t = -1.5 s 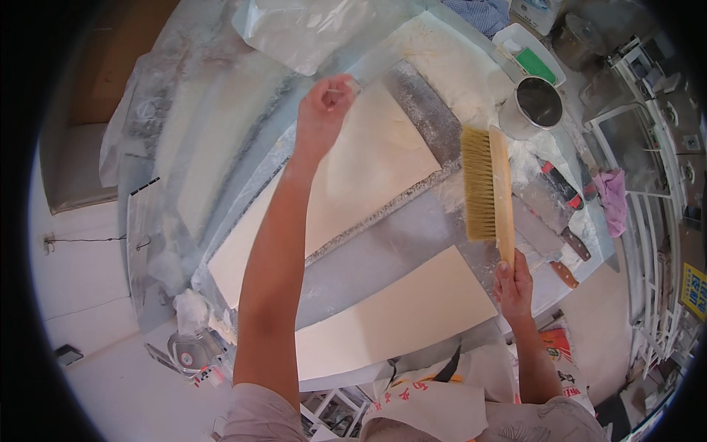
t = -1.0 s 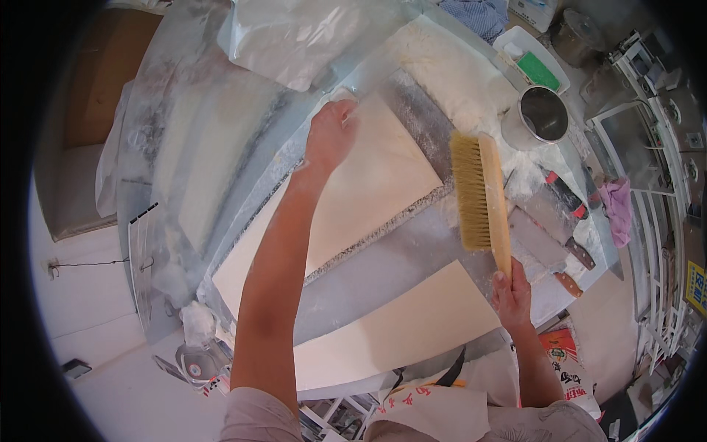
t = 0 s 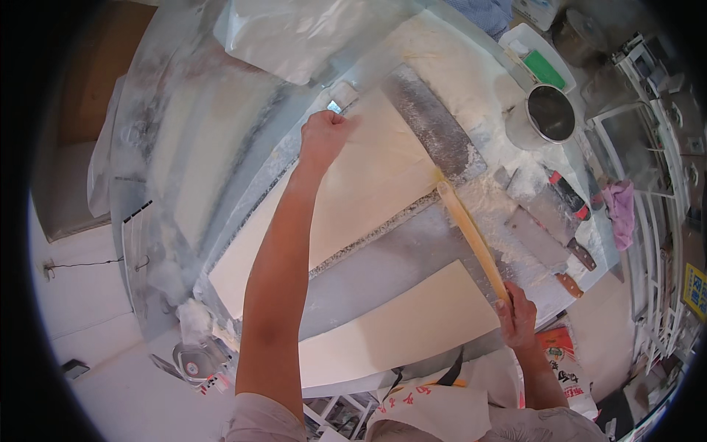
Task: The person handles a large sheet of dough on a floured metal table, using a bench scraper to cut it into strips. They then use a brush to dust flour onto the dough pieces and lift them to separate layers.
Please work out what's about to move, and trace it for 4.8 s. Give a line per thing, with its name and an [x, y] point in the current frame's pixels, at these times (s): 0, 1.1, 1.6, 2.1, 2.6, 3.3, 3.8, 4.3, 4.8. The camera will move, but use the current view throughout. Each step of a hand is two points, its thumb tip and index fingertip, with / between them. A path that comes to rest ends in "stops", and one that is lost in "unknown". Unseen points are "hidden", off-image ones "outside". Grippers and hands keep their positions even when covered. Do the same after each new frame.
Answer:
wooden brush with yellow bristles: [466, 229] [469, 224] [470, 224] [471, 221] [469, 220] [466, 222] [237, 293] [254, 275] [253, 272]
left hand: [360, 123]/[345, 132] [358, 120]/[351, 119] [357, 107]/[354, 104] [350, 135]/[336, 150] [352, 191]/[338, 200] [308, 169]/[319, 167] [378, 355]/[382, 350] [352, 368]/[357, 365] [337, 369]/[343, 367]
right hand: [500, 302]/[505, 284] [502, 295]/[505, 280] [502, 295]/[505, 279] [504, 294]/[506, 278] [502, 293]/[505, 278] [501, 299]/[500, 281] [261, 309]/[268, 304] [274, 295]/[276, 287] [273, 292]/[274, 280]

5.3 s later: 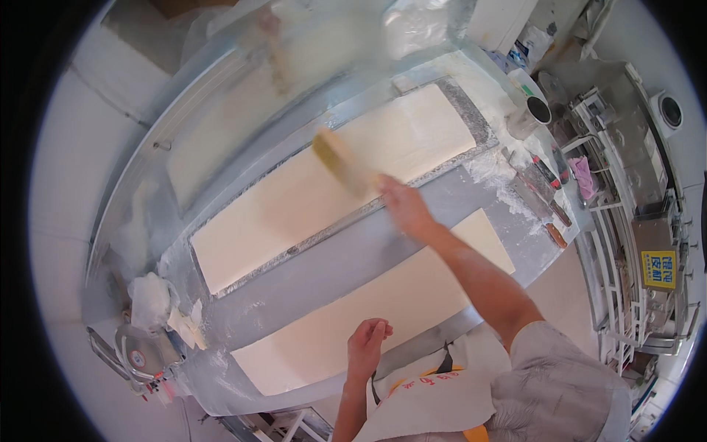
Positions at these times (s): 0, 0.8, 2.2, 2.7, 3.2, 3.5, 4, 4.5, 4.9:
wooden brush with yellow bristles: [347, 165] [429, 153] [514, 159] stops
long dough sheet: [326, 188] [326, 188] [332, 181] [322, 186] [296, 216] [278, 225] [256, 350] [307, 327] [357, 303]
left hand: [379, 325]/[384, 325] [425, 261]/[425, 265] [457, 152]/[456, 144] [442, 135]/[440, 129] [351, 172]/[348, 167] [266, 209]/[251, 202] [272, 393]/[263, 390] [296, 402]/[287, 398] [280, 388]/[270, 384]
right hand: [396, 183]/[393, 173] [476, 174]/[470, 162] [500, 177]/[501, 166] [456, 110]/[448, 131] [353, 142]/[359, 140] [342, 269]/[338, 272] [228, 288]/[219, 285] [348, 302]/[333, 291] [436, 302]/[425, 289]

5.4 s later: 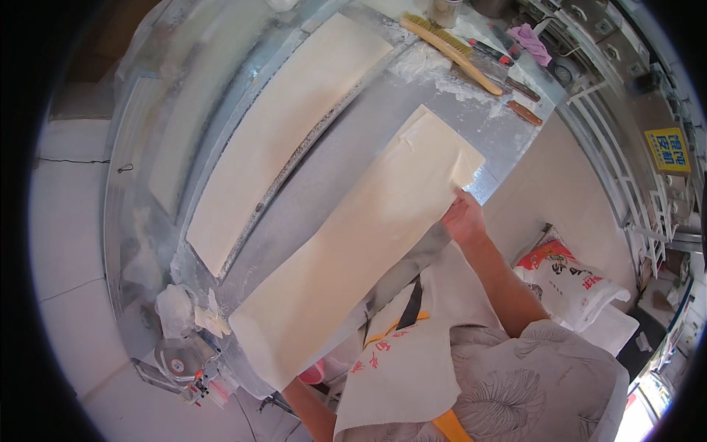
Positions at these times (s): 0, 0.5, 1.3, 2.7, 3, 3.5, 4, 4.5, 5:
long dough sheet: [353, 245] [349, 255] [365, 239] [364, 234] [362, 234] [365, 242] [367, 244] [365, 248] [352, 238]
left hand: [268, 348]/[259, 346] [268, 344]/[259, 342] [276, 332]/[267, 330] [266, 319]/[254, 311] [264, 322]/[252, 314] [270, 327]/[258, 317] [277, 330]/[262, 323] [278, 326]/[263, 324] [292, 326]/[284, 318]
right hand: [452, 187]/[441, 180] [448, 163]/[449, 165] [462, 166]/[465, 168] [458, 140]/[464, 142] [463, 140]/[470, 142] [464, 140]/[473, 140] [468, 134]/[476, 134] [413, 163]/[415, 156] [260, 319]/[269, 312]

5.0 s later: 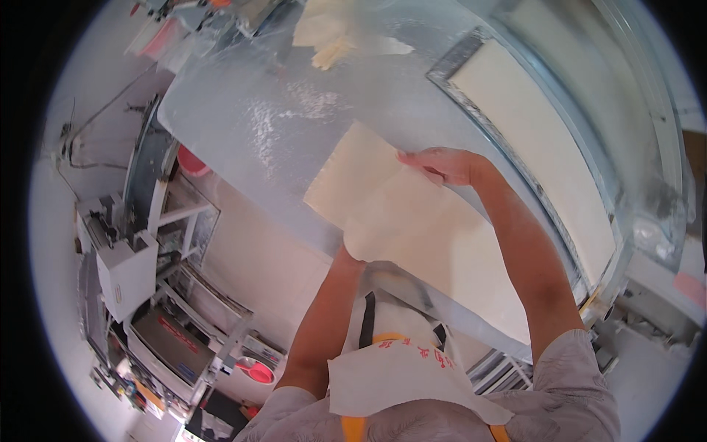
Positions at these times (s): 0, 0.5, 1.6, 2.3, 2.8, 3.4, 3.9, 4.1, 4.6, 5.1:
wooden brush with yellow bristles: [579, 308] [579, 308] [579, 308] [588, 302] [471, 272] [526, 319] [553, 333] [543, 322] [536, 317] [453, 236]
long dough sheet: [447, 238] [448, 238] [451, 252] stops
left hand: [387, 214]/[384, 187] [330, 198]/[336, 187] [371, 207]/[360, 177] [452, 240]/[454, 210] [450, 239]/[451, 208] unknown
right hand: [401, 164]/[401, 170] [364, 146]/[362, 141] [440, 284]/[449, 262] [569, 320]/[573, 322] [459, 310]/[460, 304] [506, 344]/[502, 340] [531, 350]/[532, 346] [534, 349]/[534, 348] [513, 339]/[516, 339] [402, 278]/[414, 273]

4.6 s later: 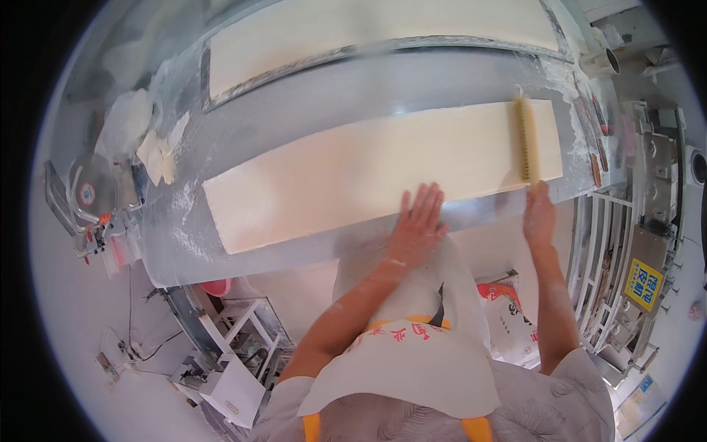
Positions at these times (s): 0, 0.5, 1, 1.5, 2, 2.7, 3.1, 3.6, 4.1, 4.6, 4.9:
wooden brush with yellow bristles: [529, 144] [294, 186] [208, 228] [199, 252] [208, 88] [541, 4] [425, 4] outside [260, 60] [491, 17] [540, 32]
left hand: [441, 225]/[439, 193] [334, 295]/[334, 282] [301, 316]/[296, 306] [293, 300]/[286, 287] [293, 248]/[292, 241] [415, 172]/[420, 161] [437, 149]/[443, 141] [410, 180]/[415, 169] [345, 211]/[349, 201] [412, 153]/[419, 144] [466, 91]/[472, 84]
right hand: [528, 189]/[535, 185] [326, 240]/[335, 226] [241, 270]/[241, 254] [240, 281]/[242, 269] [229, 123]/[233, 130] [524, 34]/[517, 34] [453, 43]/[446, 38] [420, 41]/[408, 37] [298, 71]/[297, 65] [530, 55]/[523, 46] [567, 70]/[559, 62]

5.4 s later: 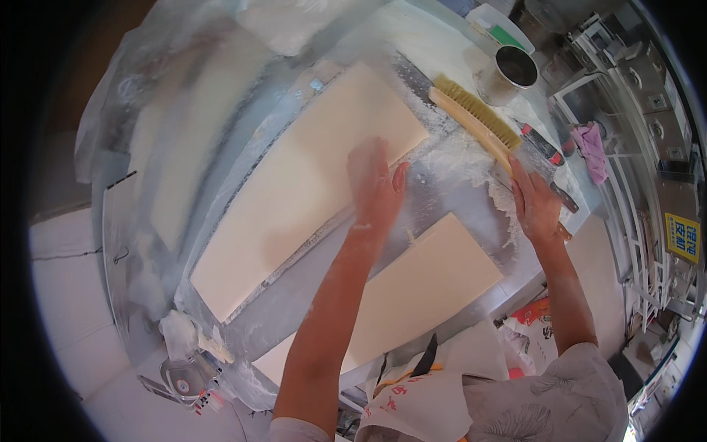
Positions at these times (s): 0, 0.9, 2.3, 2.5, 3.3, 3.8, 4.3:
wooden brush with yellow bristles: [477, 119] [509, 146] stops
long dough sheet: [296, 186] [304, 184] [295, 190] [278, 180] [269, 358] [310, 341] [369, 293]
left hand: [397, 165]/[388, 144] [410, 152]/[409, 137] [326, 184]/[326, 172] [264, 193]/[264, 180] [283, 393]/[280, 388] [280, 388]/[273, 383] [275, 371]/[265, 365]
right hand: [516, 184]/[514, 157] [445, 152]/[431, 119] [361, 121]/[368, 109] [248, 245]/[245, 228] [211, 334]/[206, 332] [258, 386]/[243, 366] [451, 302]/[445, 285]

